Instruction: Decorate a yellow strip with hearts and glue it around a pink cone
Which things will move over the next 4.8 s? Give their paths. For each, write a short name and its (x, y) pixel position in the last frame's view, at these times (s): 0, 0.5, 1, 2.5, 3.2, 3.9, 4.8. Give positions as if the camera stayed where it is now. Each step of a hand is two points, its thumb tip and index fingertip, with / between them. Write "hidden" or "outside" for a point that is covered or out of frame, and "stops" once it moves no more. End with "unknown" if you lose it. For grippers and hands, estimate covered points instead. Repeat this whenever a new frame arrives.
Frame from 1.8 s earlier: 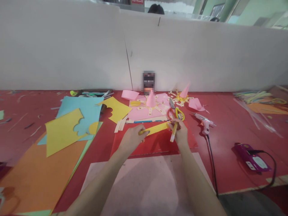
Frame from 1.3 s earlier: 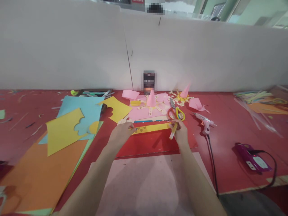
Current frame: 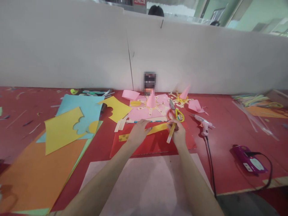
left hand: (150, 128)/(151, 122) (148, 129)/(146, 132) (157, 139)/(160, 132) (161, 146)/(159, 135) (163, 148)/(160, 136) (163, 147)/(161, 136) (162, 149)/(162, 140)
right hand: (168, 125)/(170, 122) (169, 124)/(171, 123) (169, 127)/(171, 124) (174, 127)/(175, 125) (174, 127)/(175, 125) (175, 127)/(175, 125) (161, 124)/(156, 129)

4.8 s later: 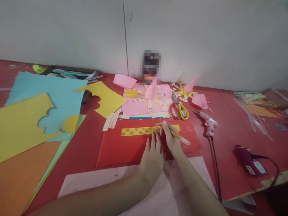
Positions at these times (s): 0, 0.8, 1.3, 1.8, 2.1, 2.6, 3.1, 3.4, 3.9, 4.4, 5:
yellow pen with clear cap: (175, 134) (172, 131) stops
right hand: (165, 123)/(157, 128) (158, 126)/(160, 131) (160, 126)/(161, 129) (159, 126)/(163, 133) stops

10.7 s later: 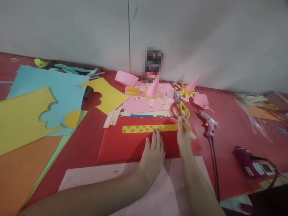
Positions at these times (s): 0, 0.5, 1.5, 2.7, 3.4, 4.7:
yellow pen with clear cap: (186, 127) (187, 131) (174, 128) stops
right hand: (181, 120)/(178, 118) (179, 120)/(175, 119) (163, 123)/(167, 130) stops

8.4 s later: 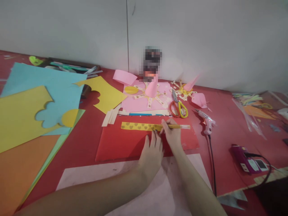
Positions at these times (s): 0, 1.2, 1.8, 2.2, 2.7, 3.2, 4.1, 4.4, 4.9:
yellow pen with clear cap: (174, 126) (175, 126) (199, 128) (196, 127) (175, 126) stops
right hand: (163, 121)/(166, 128) (164, 120)/(167, 128) (186, 118)/(187, 126) (182, 118)/(182, 125) (165, 119)/(167, 127) stops

